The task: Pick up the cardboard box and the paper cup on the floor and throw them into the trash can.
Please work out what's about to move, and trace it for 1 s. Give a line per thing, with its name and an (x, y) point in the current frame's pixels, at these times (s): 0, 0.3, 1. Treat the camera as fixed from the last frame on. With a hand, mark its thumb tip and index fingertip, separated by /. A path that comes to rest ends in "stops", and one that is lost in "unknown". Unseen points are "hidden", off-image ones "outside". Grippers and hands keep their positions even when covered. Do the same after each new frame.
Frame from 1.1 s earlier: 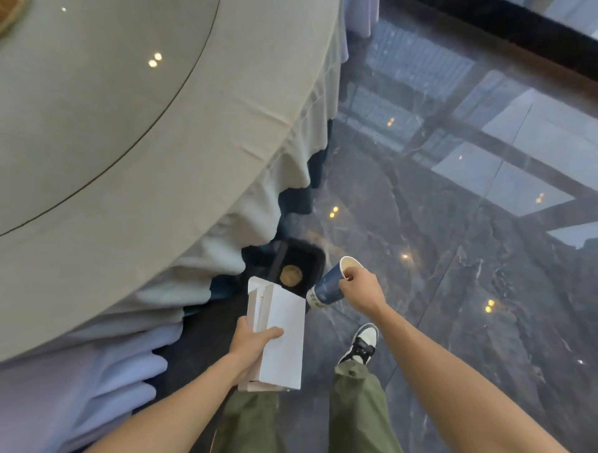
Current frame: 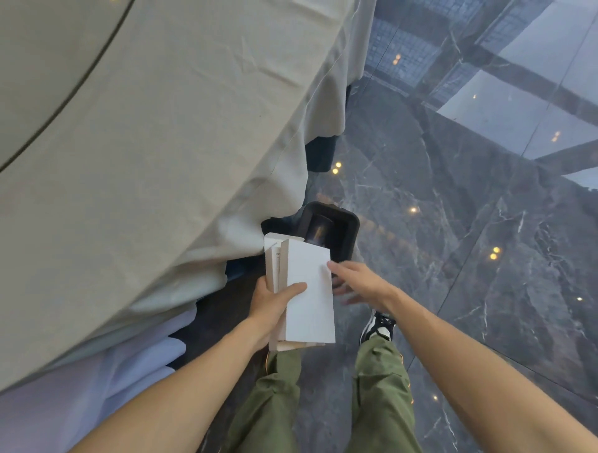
plain white cardboard box: (309, 291) (327, 275) (330, 233)
white cardboard box with printed text and barcode: (276, 285) (295, 292) (297, 281)
left hand: (306, 286)/(280, 279) (299, 271)/(284, 280) (290, 278)/(280, 273)
right hand: (328, 266)/(328, 277) (338, 281)/(332, 289) (320, 263)/(322, 277)

